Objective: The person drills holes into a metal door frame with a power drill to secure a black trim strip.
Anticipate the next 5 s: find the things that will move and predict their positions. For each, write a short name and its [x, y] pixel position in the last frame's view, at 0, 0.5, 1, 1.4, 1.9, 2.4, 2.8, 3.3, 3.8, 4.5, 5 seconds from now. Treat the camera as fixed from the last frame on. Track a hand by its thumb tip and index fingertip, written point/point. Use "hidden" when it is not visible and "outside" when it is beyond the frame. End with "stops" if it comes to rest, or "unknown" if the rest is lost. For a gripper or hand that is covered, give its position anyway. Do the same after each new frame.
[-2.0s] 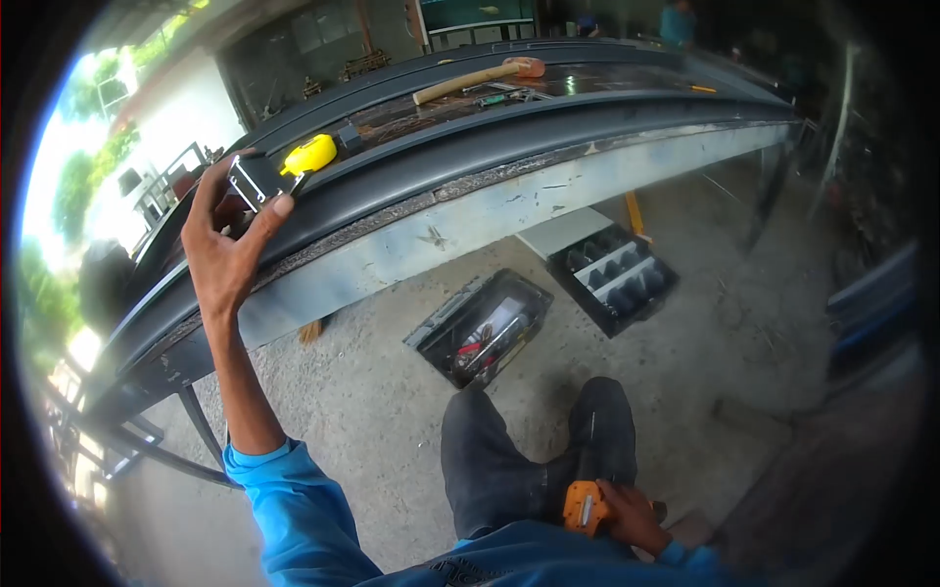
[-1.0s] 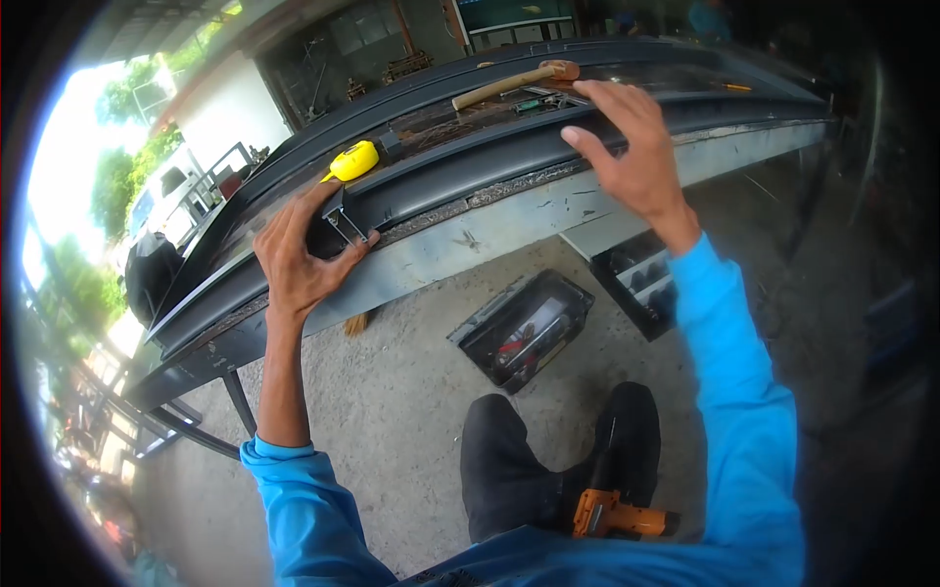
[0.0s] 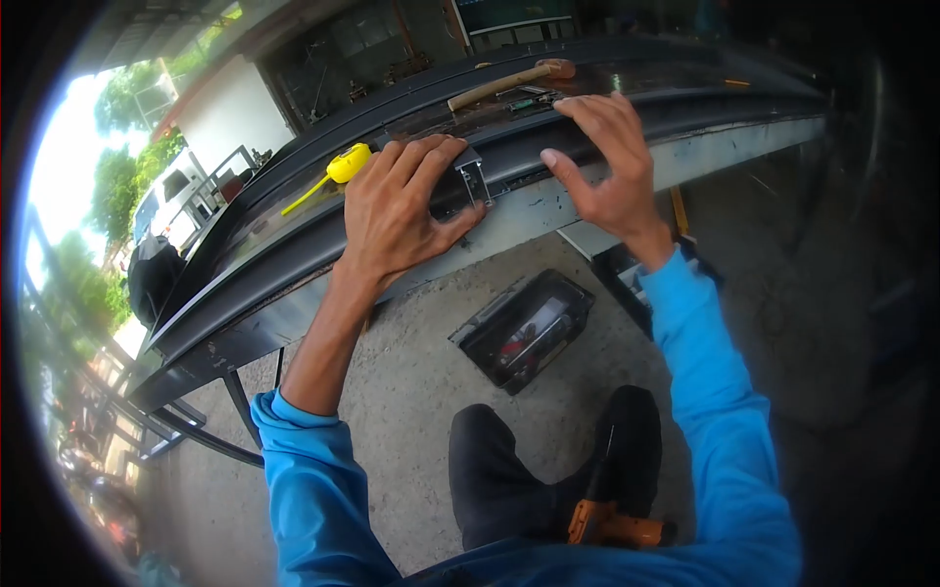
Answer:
orange and black cordless drill: [592, 519] [592, 519] [592, 519] [592, 519] [592, 519] [592, 519] [585, 498] [586, 502] [619, 450] [690, 365] [653, 369]
short dark aluminium profile offcut: [467, 181] [470, 177] [470, 176] [467, 178] [481, 181] [483, 180] [483, 182] [472, 183] [486, 179] [497, 175] [495, 177]
left hand: [472, 205]/[460, 144] [465, 200]/[464, 138] [465, 202]/[462, 138] [466, 209]/[463, 139] [475, 214]/[477, 139] [475, 213]/[478, 137] [474, 219]/[475, 139] [473, 217]/[470, 140] [478, 214]/[474, 137] stops
right hand: [546, 157]/[553, 113] [470, 199]/[491, 172] [479, 199]/[501, 162] [532, 181]/[532, 114] [544, 176]/[541, 112] [586, 296]/[591, 230] [584, 526]/[581, 481] [604, 520]/[603, 478] [618, 493]/[616, 445] [676, 378]/[686, 329] [635, 390]/[668, 294]

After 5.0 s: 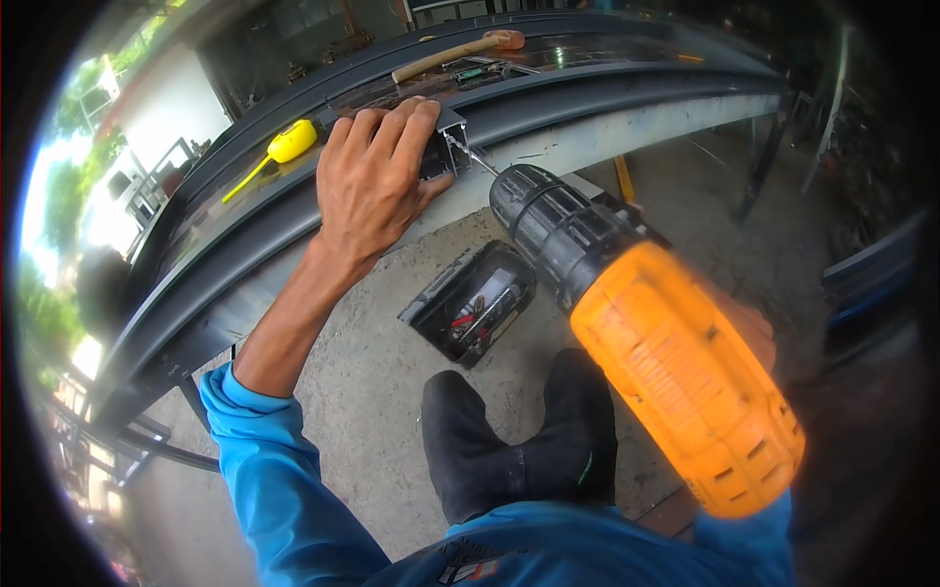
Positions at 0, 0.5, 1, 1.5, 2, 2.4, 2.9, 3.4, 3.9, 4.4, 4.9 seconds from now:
orange and black cordless drill: [658, 330] [617, 337] [588, 269] [575, 266] [568, 266] [576, 265] [568, 267] hidden hidden hidden hidden
short dark aluminium profile offcut: [448, 144] [446, 143] [454, 143] [448, 138] [438, 135] [426, 133] [432, 131] [455, 136] [450, 141] [451, 141] [438, 126]
left hand: [436, 179]/[433, 107] [432, 185]/[432, 108] [430, 184]/[432, 110] [434, 182]/[434, 109] [411, 173]/[435, 104] [409, 147]/[426, 100] [416, 162]/[429, 101] [425, 178]/[429, 103] [433, 164]/[421, 118] [434, 164]/[421, 120] [430, 178]/[431, 108]
right hand: [617, 355]/[645, 256] [596, 359]/[631, 233] [572, 303]/[588, 189] [561, 293]/[573, 183] [565, 286]/[577, 193] [567, 296]/[577, 188] [567, 291]/[569, 190] unknown

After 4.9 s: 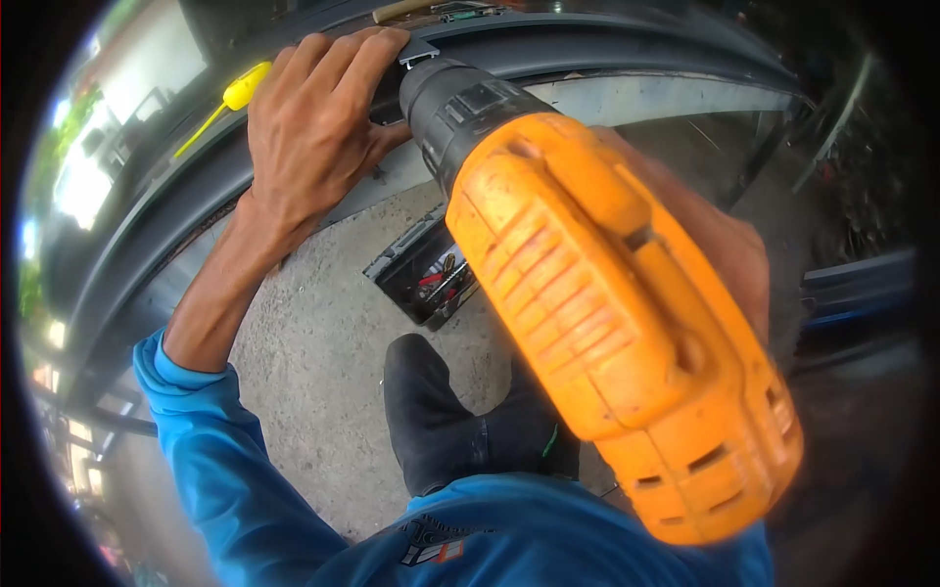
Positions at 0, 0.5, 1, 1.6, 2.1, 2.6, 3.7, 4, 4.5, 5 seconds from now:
orange and black cordless drill: hidden [580, 270] [573, 275] [599, 310] [670, 361] [659, 357] [642, 367] [614, 378] [572, 354] [544, 300]
short dark aluminium profile offcut: [411, 62] [411, 62] [407, 66] [411, 74] [413, 77] [413, 78] [409, 77] stops

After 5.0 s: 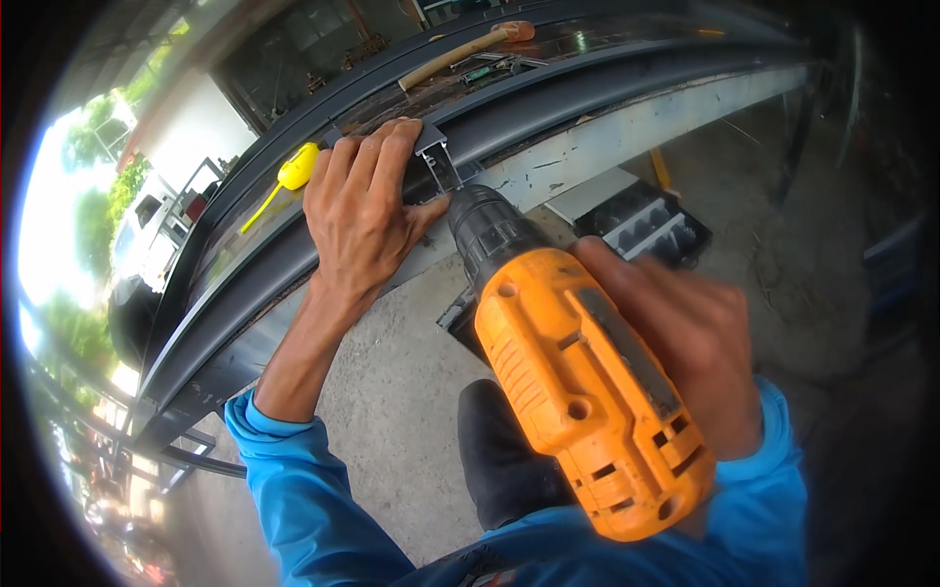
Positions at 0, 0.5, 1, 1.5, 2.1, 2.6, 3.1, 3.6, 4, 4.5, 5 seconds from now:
orange and black cordless drill: [566, 349] [560, 348] [565, 350] [569, 349] [572, 346] [578, 353] [648, 425] [638, 333] [631, 311] stops
short dark aluminium profile offcut: [432, 160] [431, 163] [429, 162] [433, 164] [433, 162] [433, 163] [436, 163] [233, 179] [249, 221] stops
left hand: [435, 202]/[415, 125] [459, 203]/[414, 124] [456, 200]/[414, 124] [445, 200]/[416, 125] [439, 203]/[416, 128] [436, 199]/[414, 125] [441, 196]/[415, 123] [280, 170]/[245, 139] [454, 199]/[363, 143] [439, 193]/[351, 142] [449, 194]/[353, 140]
right hand: [568, 341]/[578, 244] [575, 345]/[588, 250] [584, 330]/[586, 245] [574, 335]/[583, 249] [571, 338]/[582, 244] [584, 353]/[594, 263] [597, 411]/[630, 304] [604, 365]/[618, 306] [597, 348]/[604, 302] [595, 339]/[601, 300] [597, 345]/[594, 314]

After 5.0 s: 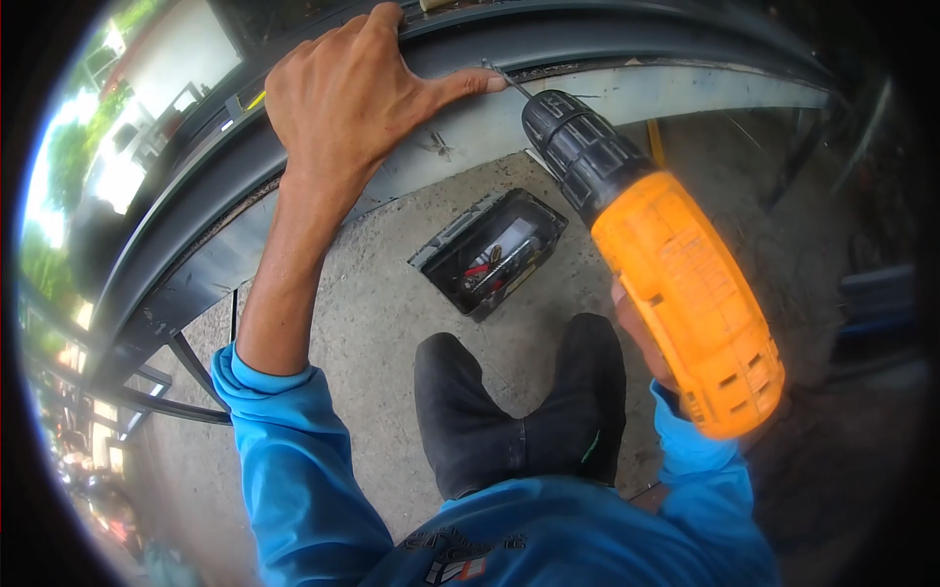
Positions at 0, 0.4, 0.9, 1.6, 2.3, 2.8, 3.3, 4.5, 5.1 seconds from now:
orange and black cordless drill: [667, 260] [670, 256] [675, 251] [655, 274] [629, 272] [629, 276] [636, 274] [636, 274] [644, 274]
left hand: [478, 100]/[377, 28] [475, 99]/[376, 34] [474, 107]/[384, 29] [471, 112]/[397, 27] [452, 105]/[390, 32] [450, 105]/[386, 38] [463, 107]/[389, 37] [464, 108]/[390, 54] [464, 106]/[391, 55]
right hand: [627, 288]/[633, 252] [627, 284]/[639, 240] [641, 278]/[651, 229] [596, 297]/[636, 191] [609, 304]/[653, 168] [605, 309]/[655, 165] [602, 292]/[637, 180] [586, 300]/[628, 202] [589, 297]/[628, 194]

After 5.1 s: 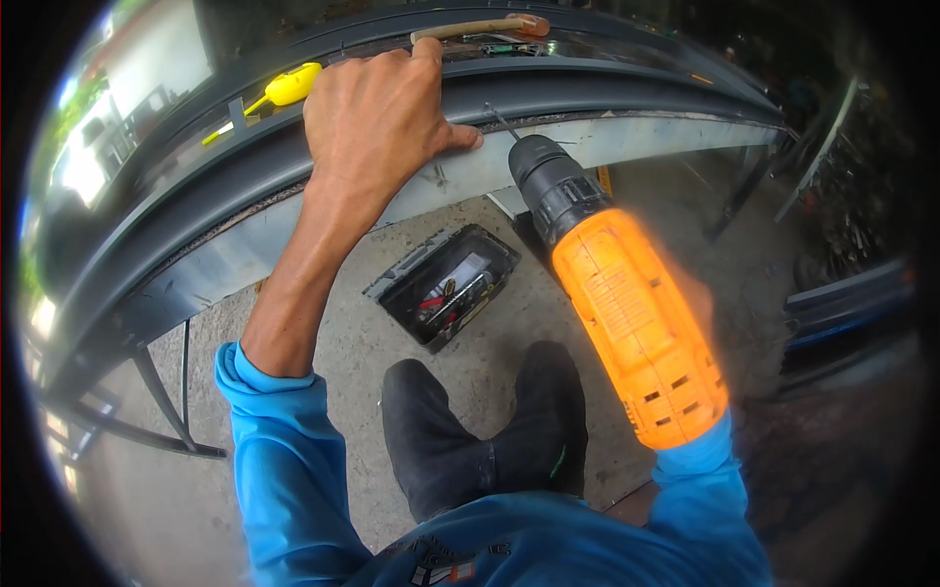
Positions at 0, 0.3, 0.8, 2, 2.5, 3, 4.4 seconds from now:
orange and black cordless drill: [624, 291] [620, 293] [617, 295] [609, 295] [618, 293] [640, 278] [631, 283]
left hand: [467, 144]/[410, 87] [466, 143]/[411, 90] [466, 143]/[410, 88] [470, 142]/[412, 88] [468, 144]/[413, 85] [467, 141]/[416, 76] [469, 148]/[418, 57]

